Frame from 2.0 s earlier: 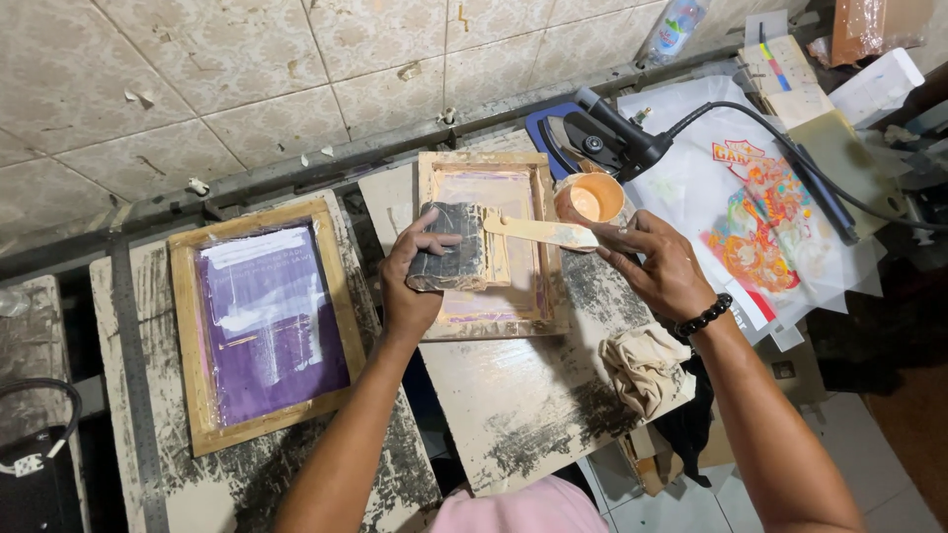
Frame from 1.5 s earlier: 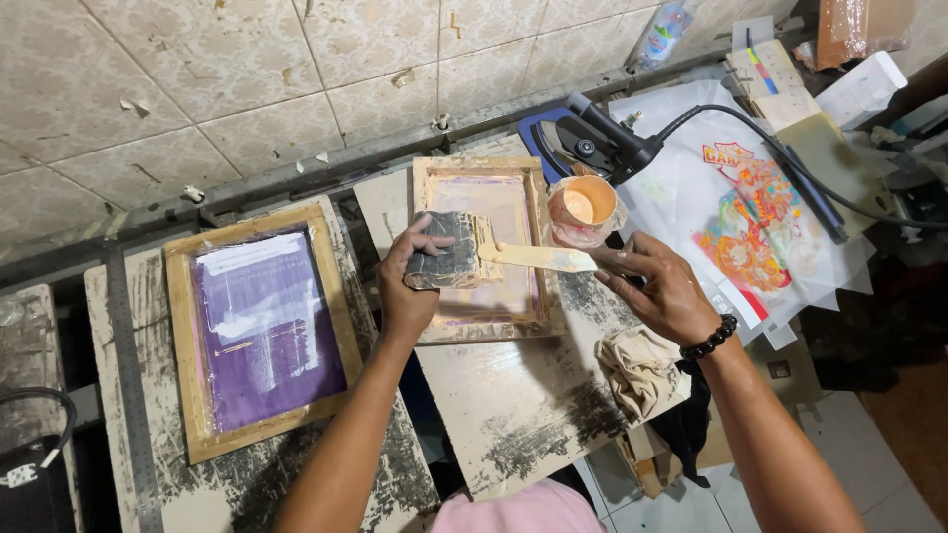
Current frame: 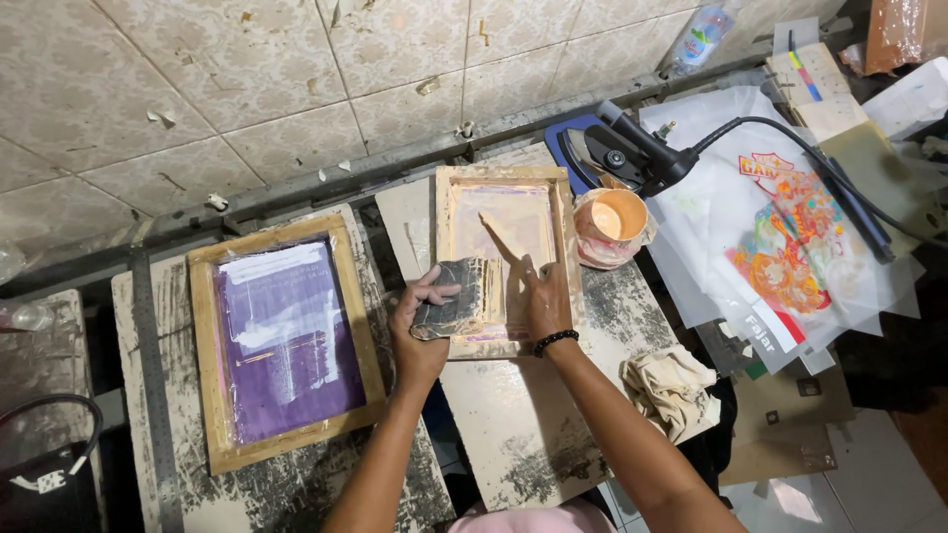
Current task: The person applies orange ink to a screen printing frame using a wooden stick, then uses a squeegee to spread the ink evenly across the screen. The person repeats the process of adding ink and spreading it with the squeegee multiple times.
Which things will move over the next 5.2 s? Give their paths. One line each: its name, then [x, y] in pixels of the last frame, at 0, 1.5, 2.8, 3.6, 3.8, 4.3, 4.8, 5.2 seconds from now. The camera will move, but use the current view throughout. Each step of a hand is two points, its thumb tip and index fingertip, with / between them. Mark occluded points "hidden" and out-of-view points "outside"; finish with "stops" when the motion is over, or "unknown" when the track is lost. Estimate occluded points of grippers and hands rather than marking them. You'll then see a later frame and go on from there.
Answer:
dark ink-stained squeegee: [458, 296] [475, 303] [469, 310] stops
flat wooden ink stick: [511, 252] [521, 262] [526, 260] [562, 280] [546, 266] [502, 250] [492, 250] [489, 250]
right hand: [522, 267]/[533, 280] [544, 321]/[529, 291] [543, 314]/[535, 287] [597, 307]/[580, 300] [580, 298]/[566, 292] [520, 293]/[519, 270] [518, 287]/[520, 279] [509, 278]/[518, 290]

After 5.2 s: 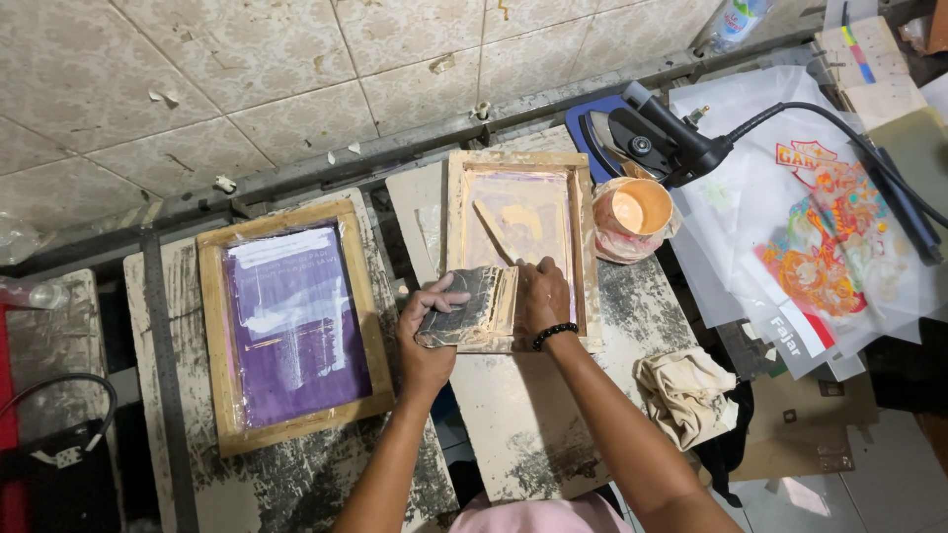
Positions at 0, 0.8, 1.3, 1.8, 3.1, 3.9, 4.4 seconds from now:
dark ink-stained squeegee: [470, 306] [477, 308] [479, 313] [476, 311] [490, 316] [485, 314] [478, 312]
flat wooden ink stick: [501, 240] [522, 260] [527, 253] [502, 251] [562, 253] [570, 252] [569, 241]
left hand: [466, 312]/[445, 320] [474, 319]/[452, 322] [476, 321]/[455, 324] [471, 319]/[452, 321] [488, 326]/[467, 328] [481, 324]/[460, 327] [476, 323]/[456, 326]
right hand: [521, 269]/[530, 282] [552, 308]/[545, 291] [544, 289]/[543, 271] [531, 290]/[529, 275] [615, 293]/[612, 294] [595, 304]/[593, 299] [566, 298]/[570, 266]

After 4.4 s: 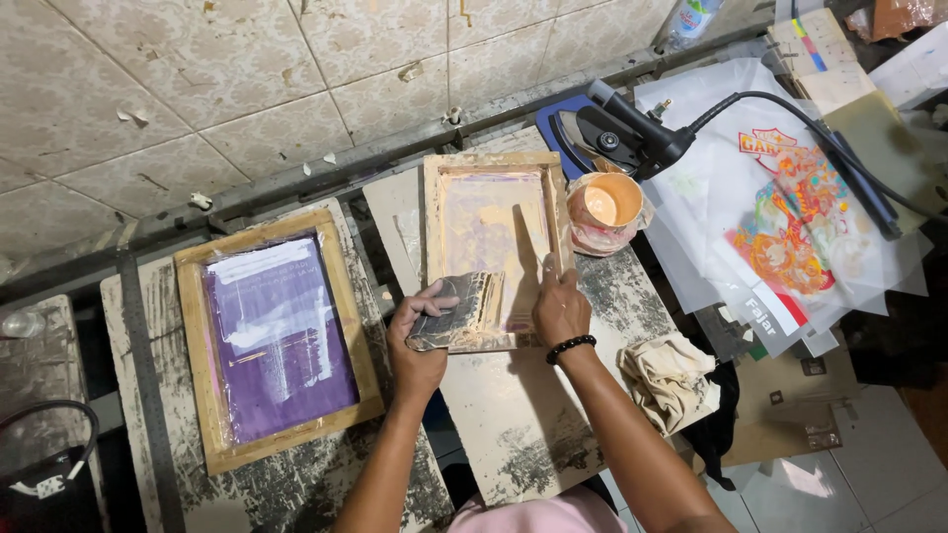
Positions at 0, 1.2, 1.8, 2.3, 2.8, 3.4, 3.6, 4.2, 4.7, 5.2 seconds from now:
dark ink-stained squeegee: [458, 309] [458, 309] [479, 299] [481, 297] [540, 221] [530, 202] [503, 196] [476, 219] [487, 253] [489, 249]
flat wooden ink stick: [545, 237] [542, 281] [609, 219] stops
left hand: [457, 320]/[436, 324] [458, 319]/[435, 320] [472, 311]/[428, 304] [466, 298]/[443, 303] [454, 281]/[433, 280] [449, 287]/[425, 264] stops
right hand: [546, 292]/[548, 260] [555, 329]/[553, 315] [602, 248]/[619, 227] [503, 359]/[492, 301] [530, 261]/[551, 248] [531, 218]/[536, 226] [509, 210]/[513, 217] [496, 221]/[498, 220] [515, 256]/[509, 250] [504, 248]/[502, 247]

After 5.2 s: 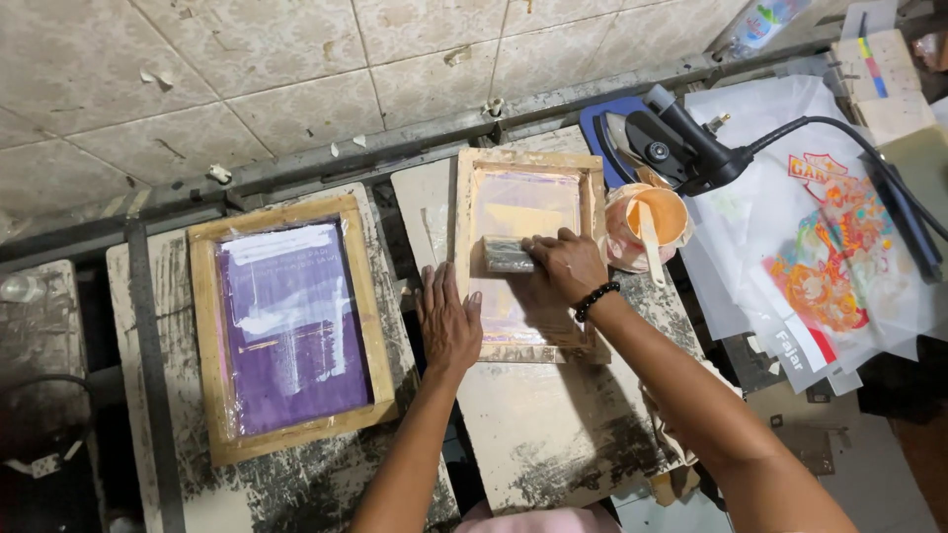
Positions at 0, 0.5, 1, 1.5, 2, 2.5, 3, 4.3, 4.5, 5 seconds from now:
dark ink-stained squeegee: [518, 255] [514, 243] [519, 259] [517, 238] [514, 251] [517, 235] [517, 244] [517, 254] [518, 204] [521, 234]
right hand: [535, 256]/[532, 254] [533, 251]/[532, 253] [532, 271]/[533, 264] [536, 245]/[536, 245] [533, 261]/[528, 257] [537, 245]/[537, 246] [531, 253]/[529, 249] [541, 257]/[541, 259] [541, 202]/[541, 211] [540, 244]/[538, 236]

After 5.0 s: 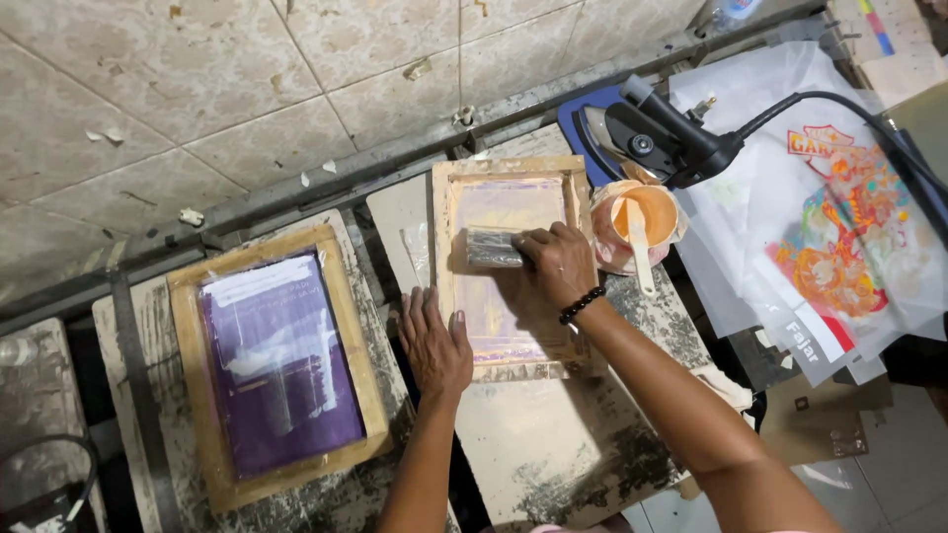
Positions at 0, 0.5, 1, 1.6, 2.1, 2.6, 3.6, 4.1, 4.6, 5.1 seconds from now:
dark ink-stained squeegee: [502, 249] [499, 238] [500, 284] [502, 232] [500, 282] [502, 285] [502, 267] [496, 241] [496, 240] [502, 213]
right hand: [523, 257]/[520, 249] [528, 244]/[528, 244] [523, 283]/[527, 282] [529, 241]/[527, 239] [527, 281]/[522, 279] [522, 288]/[524, 285] [516, 281]/[517, 272] [514, 237]/[519, 243] [513, 247]/[512, 243] [524, 211]/[524, 213]

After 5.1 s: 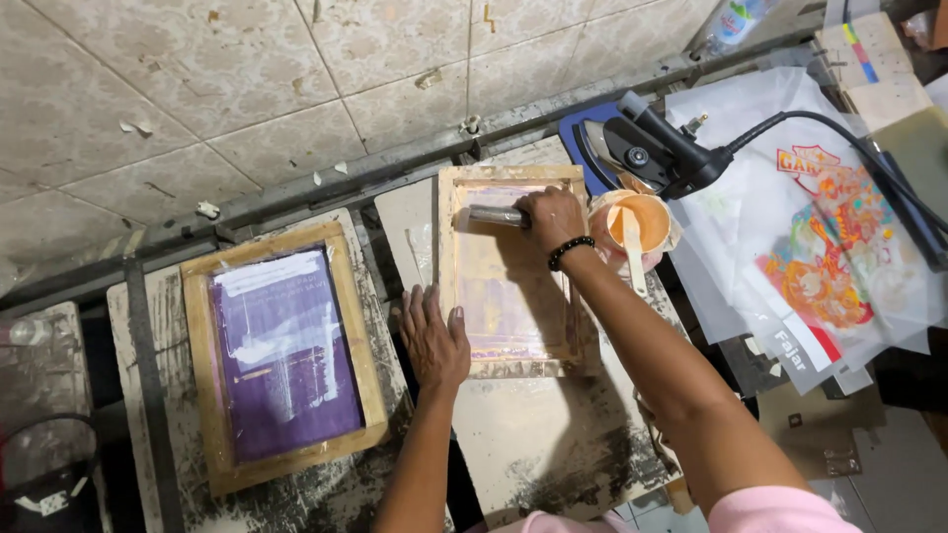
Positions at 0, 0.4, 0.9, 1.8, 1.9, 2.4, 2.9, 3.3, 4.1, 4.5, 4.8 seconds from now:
dark ink-stained squeegee: [504, 216] [504, 282] [504, 275] [497, 252] [499, 275] [501, 256] [499, 250] [500, 212] [502, 277] [495, 220] [500, 284]
right hand: [525, 215]/[525, 217] [530, 291]/[531, 282] [527, 280]/[530, 278] [512, 266]/[510, 257] [516, 282]/[515, 279] [521, 263]/[521, 261] [511, 265]/[514, 252] [521, 215]/[523, 212] [523, 279]/[522, 275] [514, 220]/[516, 221] [528, 289]/[528, 283]

